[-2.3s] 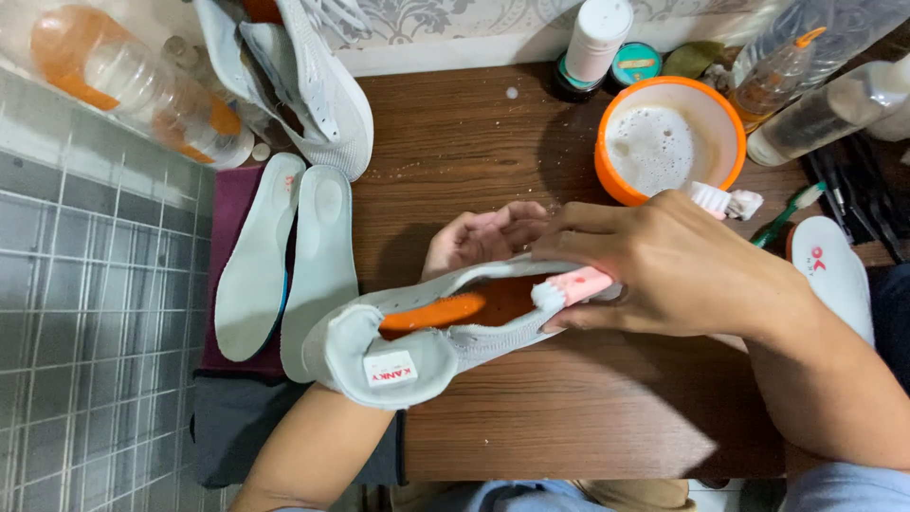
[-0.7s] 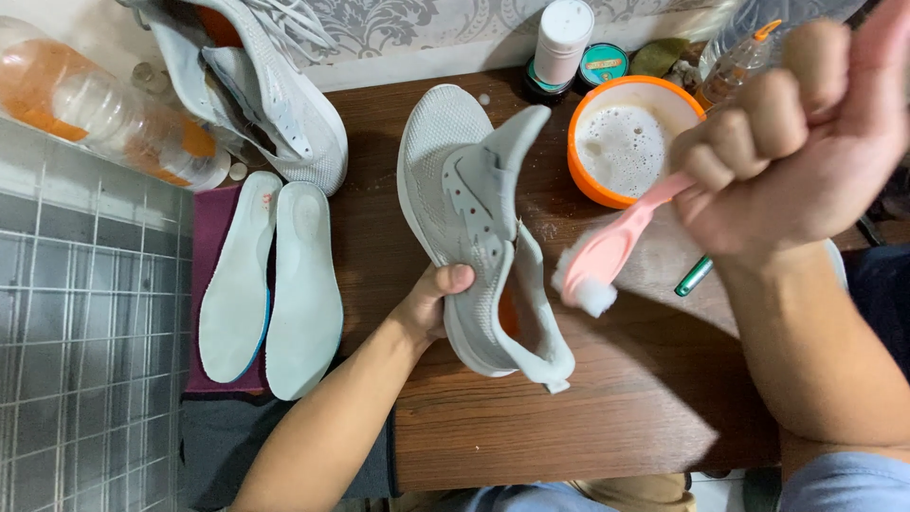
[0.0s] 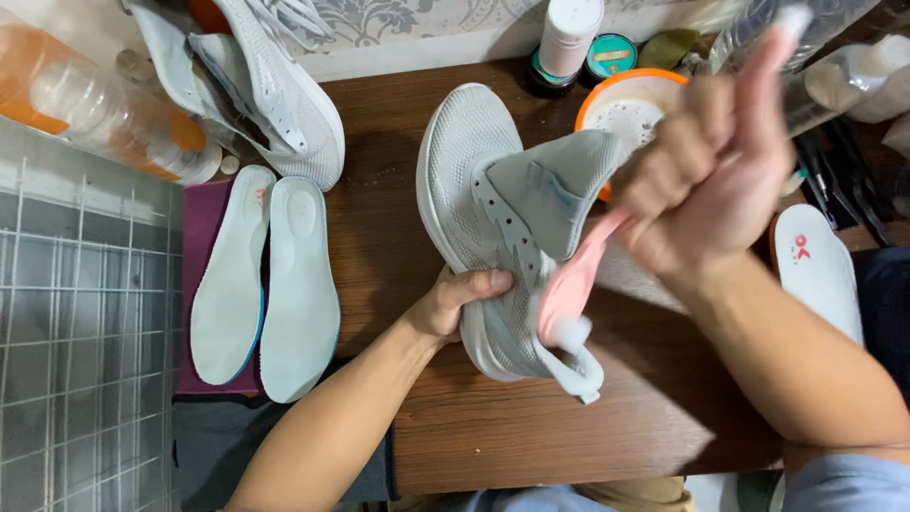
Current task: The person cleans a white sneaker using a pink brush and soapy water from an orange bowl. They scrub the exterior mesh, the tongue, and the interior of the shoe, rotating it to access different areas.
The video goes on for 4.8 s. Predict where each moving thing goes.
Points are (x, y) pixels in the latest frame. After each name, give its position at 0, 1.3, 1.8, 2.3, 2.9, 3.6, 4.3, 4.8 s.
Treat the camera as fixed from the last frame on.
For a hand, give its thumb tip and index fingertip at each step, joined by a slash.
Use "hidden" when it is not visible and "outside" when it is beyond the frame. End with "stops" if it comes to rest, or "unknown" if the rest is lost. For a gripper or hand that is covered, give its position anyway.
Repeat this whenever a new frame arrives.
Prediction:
white mesh sneaker: (500, 242) (497, 235) (496, 228) (497, 243) (490, 237) (476, 222) (520, 274) (520, 280)
pink double-ended brush: (633, 210) (674, 160) (675, 158) (818, 201) (683, 259) (595, 273) (600, 210) (618, 208)
left hand: (503, 280)/(535, 250) (509, 286)/(531, 254) (505, 279)/(534, 233) (467, 282)/(516, 254) (441, 221)/(512, 220) (429, 222)/(514, 220) (491, 297)/(545, 259) (487, 280)/(540, 264)
right hand: (781, 52)/(719, 149) (749, 53)/(703, 140) (771, 39)/(709, 132) (684, 170)/(712, 199) (635, 261)/(584, 235) (561, 290)/(539, 283) (586, 195)/(551, 121) (581, 227)/(554, 115)

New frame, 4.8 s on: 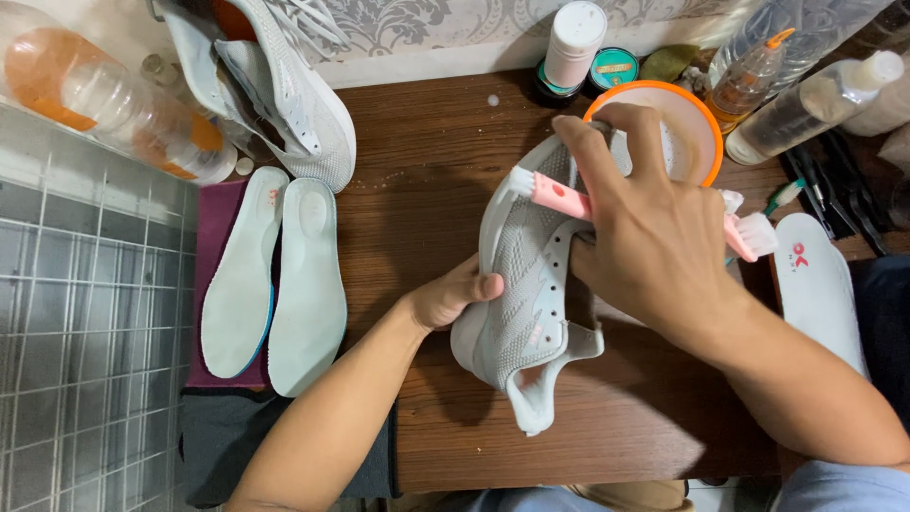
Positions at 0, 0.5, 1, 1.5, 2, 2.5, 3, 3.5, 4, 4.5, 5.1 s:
white mesh sneaker: (529, 282) (501, 321) (487, 288) (520, 267) (468, 246) (480, 253) (494, 262) (517, 277) (511, 276) (517, 279) (510, 281)
pink double-ended brush: (626, 213) (630, 305) (605, 287) (586, 246) (604, 193) (757, 105) (765, 107) (691, 155) (681, 160) (691, 167) (680, 178)
left hand: (498, 281)/(548, 268) (501, 247)/(553, 326) (447, 198)/(548, 252) (374, 226)/(493, 180) (458, 239)/(487, 223) (488, 254)/(513, 241) (504, 263)/(528, 228) (530, 277)/(552, 235) (494, 259)/(530, 227) (509, 259)/(538, 236) (502, 268)/(537, 244)
right hand: (590, 231)/(565, 124) (604, 311)/(511, 273) (594, 307)/(554, 306) (539, 258)/(572, 262) (565, 229)/(575, 213) outside/(840, 63) (901, 8)/(878, 79) (801, 28)/(757, 110) (797, 48)/(742, 133) (780, 57)/(774, 76) (747, 55)/(724, 140)

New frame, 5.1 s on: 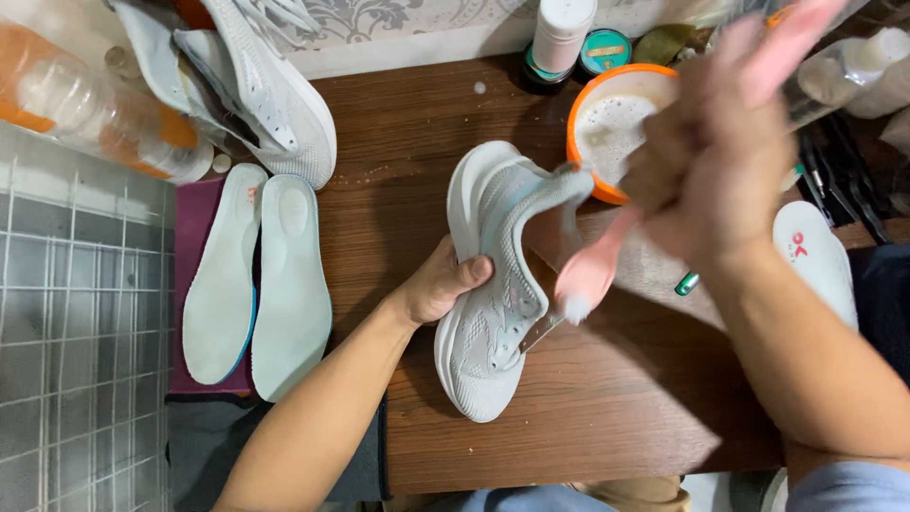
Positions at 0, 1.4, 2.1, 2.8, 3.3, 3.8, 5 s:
white mesh sneaker: (495, 280) (487, 292) (487, 305) (511, 306) (515, 305) (510, 307) (507, 307)
pink double-ended brush: (668, 171) (666, 229) (691, 160) (675, 158) (707, 123) (666, 152) (696, 165)
left hand: (485, 268)/(524, 240) (451, 218)/(542, 214) (469, 227)/(528, 239) (508, 234)/(550, 251) (513, 234)/(547, 259) (501, 237)/(537, 258) (492, 231)/(548, 235)
right hand: (739, 35)/(715, 128) (692, 208)/(631, 256) (880, 41)/(823, 112) outside/(802, 88) outside/(810, 75) (782, 11)/(735, 115) (888, 49)/(816, 118)

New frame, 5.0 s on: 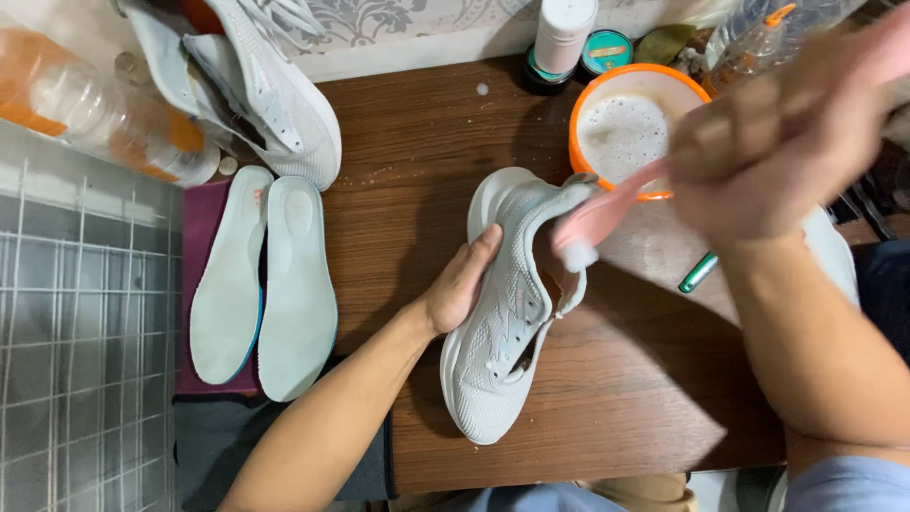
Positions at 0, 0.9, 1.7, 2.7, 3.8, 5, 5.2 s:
white mesh sneaker: (506, 304) (502, 294) (497, 295) (493, 291) (448, 237) (477, 203) (479, 210)
pink double-ended brush: (690, 161) (675, 155) (634, 178) (732, 159) (590, 199) (704, 143) (684, 142)
left hand: (490, 229)/(546, 233) (472, 234)/(534, 230) (466, 230)/(531, 224) (458, 210)/(523, 226) (394, 232)/(513, 182) (505, 279)/(520, 253) (500, 292)/(519, 255)
right hand: (873, 44)/(804, 113) (712, 36)/(727, 106) (675, 38)/(671, 129) (878, 72)/(870, 135) (534, 228)/(541, 233) (744, 110)/(683, 180) (851, 33)/(766, 111)

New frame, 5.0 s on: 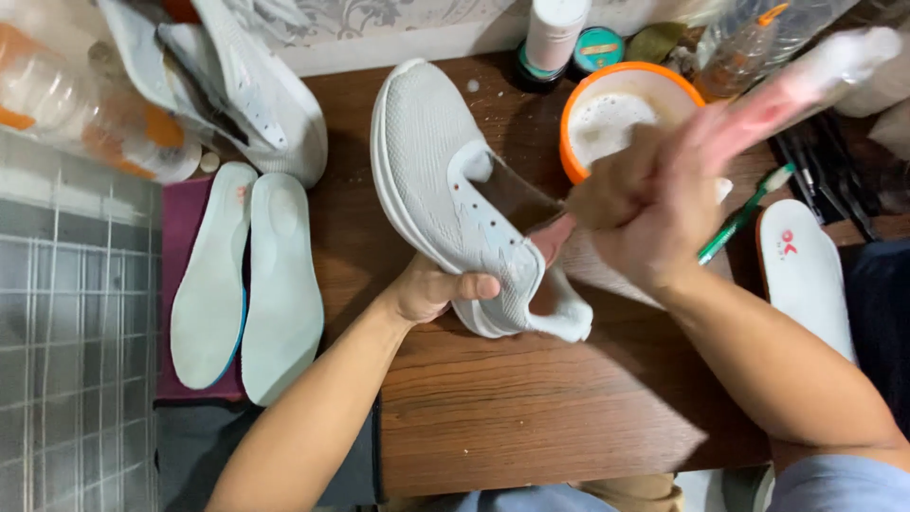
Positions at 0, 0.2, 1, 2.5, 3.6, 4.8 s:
white mesh sneaker: (466, 206) (469, 214) (466, 219) (464, 214) (467, 213) (454, 225)
pink double-ended brush: (697, 149) (676, 148) (672, 153) (678, 198) (689, 166) (640, 164)
left hand: (495, 284)/(510, 257) (490, 297)/(509, 259) (486, 305)/(511, 269) (484, 306)/(515, 262) (483, 303)/(504, 267) (478, 300)/(504, 269)
right hand: (738, 118)/(675, 186) (849, 40)/(759, 117) (792, 75)/(713, 164) (752, 187)/(681, 239) (853, 68)/(766, 127) (757, 36)/(701, 141)

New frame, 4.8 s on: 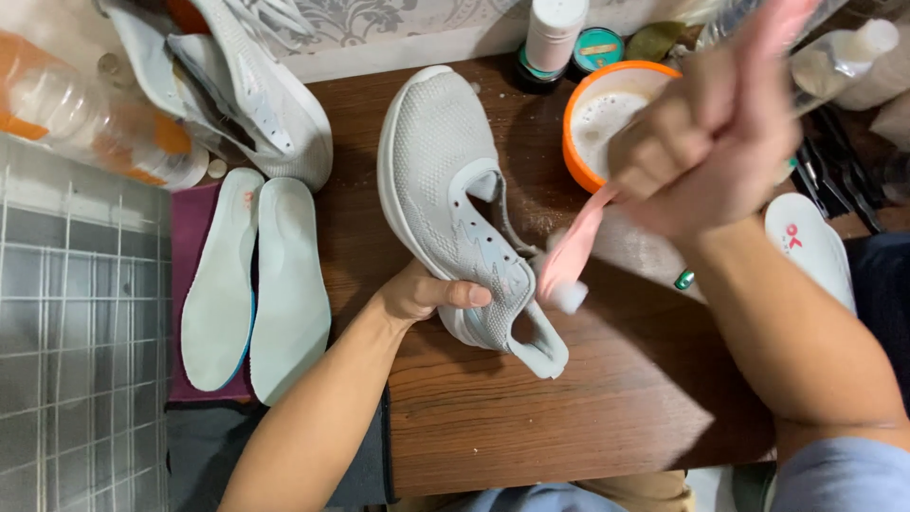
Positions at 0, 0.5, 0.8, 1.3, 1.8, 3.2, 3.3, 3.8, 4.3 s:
pink double-ended brush: (647, 159) (639, 167) (634, 169) (652, 161) (658, 167) (658, 163) (661, 163) (636, 192) (661, 171)
right hand: (762, 32)/(707, 136) (741, 38)/(686, 140) (739, 28)/(691, 130) (779, 24)/(715, 128) (731, 86)/(688, 193) (841, 10)/(743, 137) (787, 46)/(714, 157) (739, 58)/(689, 174) (857, 47)/(762, 161)

